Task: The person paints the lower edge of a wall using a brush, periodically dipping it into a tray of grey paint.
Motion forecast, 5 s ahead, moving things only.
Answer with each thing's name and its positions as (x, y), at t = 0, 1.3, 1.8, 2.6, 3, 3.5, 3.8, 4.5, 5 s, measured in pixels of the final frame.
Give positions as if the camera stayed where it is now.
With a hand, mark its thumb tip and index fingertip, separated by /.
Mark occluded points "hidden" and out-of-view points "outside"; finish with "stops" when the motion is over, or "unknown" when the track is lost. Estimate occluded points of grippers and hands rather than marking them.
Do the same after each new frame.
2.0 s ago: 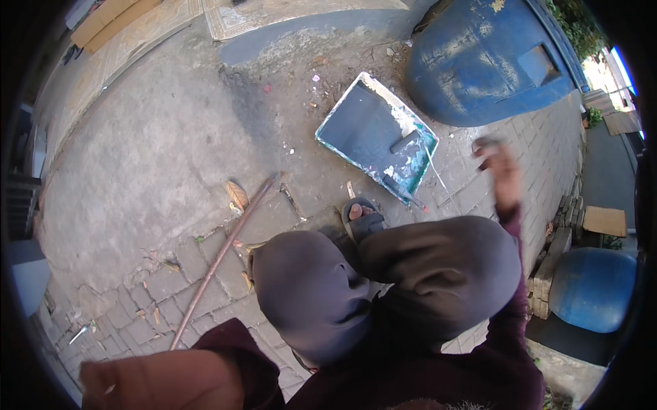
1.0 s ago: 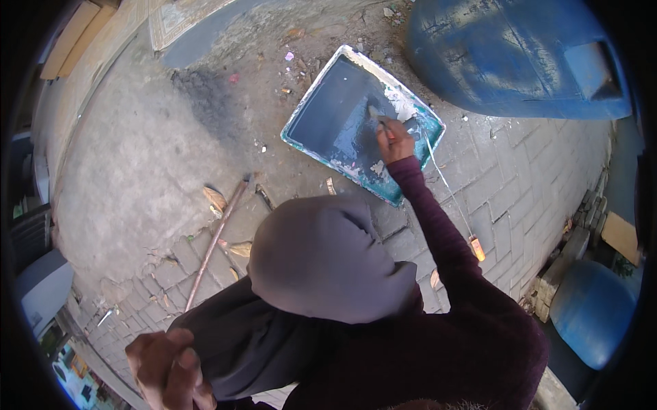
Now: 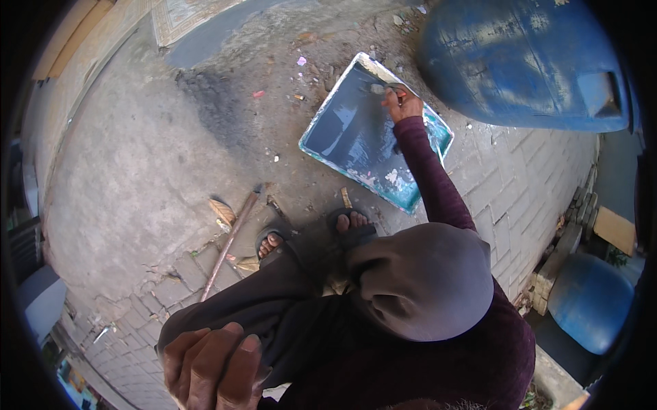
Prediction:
paint brush: (387, 89) (323, 30) (337, 20) (274, 36) (318, 15) (337, 12) (253, 48) (313, 22) (293, 30)
left hand: (263, 363)/(252, 347) (256, 354)/(246, 321) (260, 357)/(244, 323) (267, 367)/(245, 335) (268, 372)/(242, 342) (266, 373)/(240, 343) (270, 373)/(246, 340) (266, 382)/(235, 355) (271, 375)/(245, 344)
right hand: (388, 91)/(389, 91) (339, 45)/(337, 27) (335, 34)/(337, 16) (284, 55)/(280, 33) (307, 32)/(310, 11) (327, 25)/(330, 6) (262, 57)/(258, 39) (302, 39)/(306, 20) (294, 44)/(290, 25)

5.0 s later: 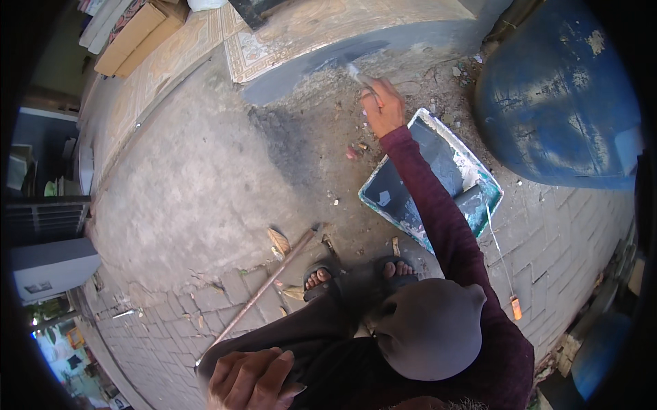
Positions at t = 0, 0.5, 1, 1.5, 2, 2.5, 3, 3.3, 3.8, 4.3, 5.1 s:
paint brush: (360, 79) (331, 84) (295, 106) (297, 111) (327, 98) (424, 165) (433, 172) (447, 175) (418, 95) (389, 76) (359, 84)
left hand: (294, 386)/(282, 357) (297, 384)/(286, 354) (299, 384)/(287, 355) (310, 387)/(291, 356) (303, 384)/(292, 357) (311, 382)/(292, 355) (311, 380)/(297, 351) (311, 378)/(300, 347) (309, 377)/(297, 347) (305, 385)/(292, 356) (305, 387)/(293, 358)
right hand: (361, 97)/(357, 78) (338, 108)/(334, 91) (314, 120)/(305, 104) (314, 126)/(306, 111) (341, 112)/(336, 97) (434, 161)/(431, 164) (440, 172)/(444, 173) (457, 176)/(453, 177) (432, 107)/(426, 97) (393, 87)/(389, 72) (368, 99)/(369, 85)

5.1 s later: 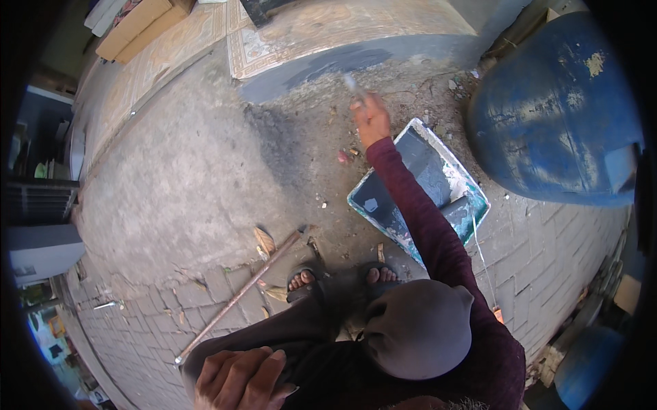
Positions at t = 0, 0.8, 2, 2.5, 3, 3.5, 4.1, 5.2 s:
paint brush: (355, 90) (384, 76) (433, 191) (430, 118) (421, 84) (444, 74) (441, 73) (416, 64)
left hand: (290, 387)/(279, 357) (293, 390)/(282, 361) (325, 377)/(323, 358) (231, 326)/(230, 295) (267, 312)/(252, 286) (258, 292)/(237, 266) (216, 271)/(204, 257) (219, 269)/(207, 259)
right hand: (363, 105)/(364, 91) (385, 93)/(383, 77) (440, 194)/(439, 192) (447, 132)/(441, 125) (420, 94)/(419, 84) (442, 86)/(442, 76) (439, 83)/(440, 74) (418, 79)/(418, 65)

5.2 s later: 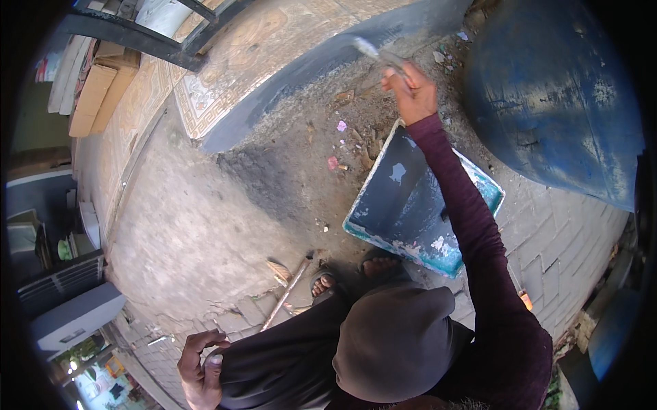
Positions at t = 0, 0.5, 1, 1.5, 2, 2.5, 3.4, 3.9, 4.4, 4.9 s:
paint brush: (382, 57) (313, 103) (364, 73) (428, 153) (428, 180) (434, 182) (421, 188) (419, 190) (420, 195) (424, 196)
long brown pole: (274, 313) (274, 313) (274, 313) (274, 313) (274, 313) (258, 325) (177, 300) (91, 228) (89, 212) (90, 171)
left hand: (223, 356)/(217, 337) (226, 356)/(222, 337) (226, 358)/(218, 339) (226, 355)/(219, 335) (235, 307)/(238, 298) (287, 281)/(278, 275) (204, 262)/(191, 246) (155, 169)/(148, 147) (171, 132)/(173, 100) (148, 125)/(148, 108)
right hand: (389, 76)/(385, 57) (326, 122)/(317, 98) (366, 94)/(364, 76) (435, 153)/(434, 151) (433, 181)/(439, 181) (444, 188)/(445, 184) (432, 181)/(440, 187) (428, 181)/(433, 182) (429, 187)/(435, 187) (436, 192)/(439, 190)

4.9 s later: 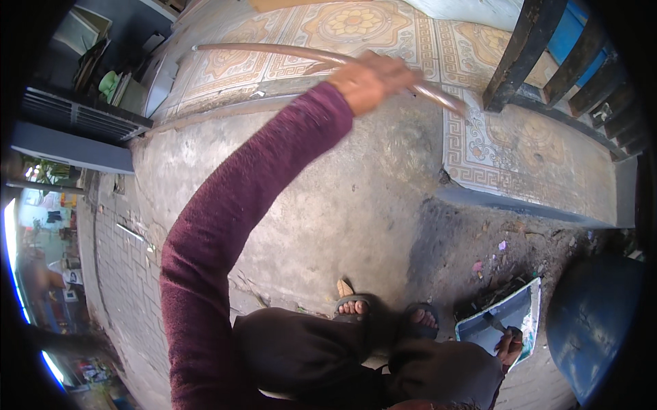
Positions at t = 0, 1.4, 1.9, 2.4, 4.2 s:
paint brush: (499, 327) (515, 289) (463, 241) (477, 242) (491, 259)
long brown pole: (315, 54) (249, 16) stops
left hand: (391, 83)/(421, 74) (349, 69)/(341, 65) (341, 71)/(338, 64) (344, 61)/(338, 57) outside
right hand: (510, 331)/(508, 329) (529, 316)/(526, 302) (471, 264)/(471, 246) (479, 269)/(481, 254) (486, 298)/(491, 277)

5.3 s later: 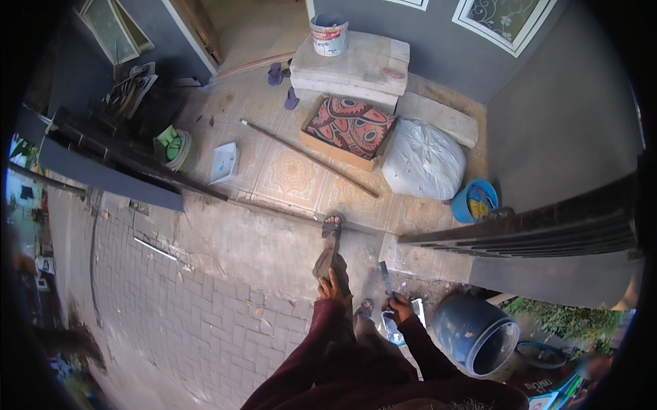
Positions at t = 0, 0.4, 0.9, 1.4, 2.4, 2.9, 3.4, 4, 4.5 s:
paint brush: (388, 284) (389, 242) (377, 222) (372, 234) (342, 346) (343, 353) (378, 315) (366, 294) (316, 364)
paint roller with orange handle: (415, 348) (415, 348) (415, 348) (415, 348) (415, 348) (415, 348) (412, 348) (411, 339) (392, 350)
left hand: (352, 296)/(329, 269) (346, 256)/(329, 240) (338, 240)/(330, 228) (338, 241)/(331, 230) (345, 356)/(348, 355) (350, 360)/(348, 358) (384, 323)/(380, 323) (370, 302)/(366, 298) (320, 373)/(317, 372)
right hand: (392, 300)/(389, 293) (389, 253)/(386, 257) (372, 228)/(373, 234) (369, 239)/(369, 246) (367, 365)/(369, 363) (401, 373)/(406, 371) (408, 359)/(409, 359) (413, 358)/(413, 358) (400, 370)/(400, 371)

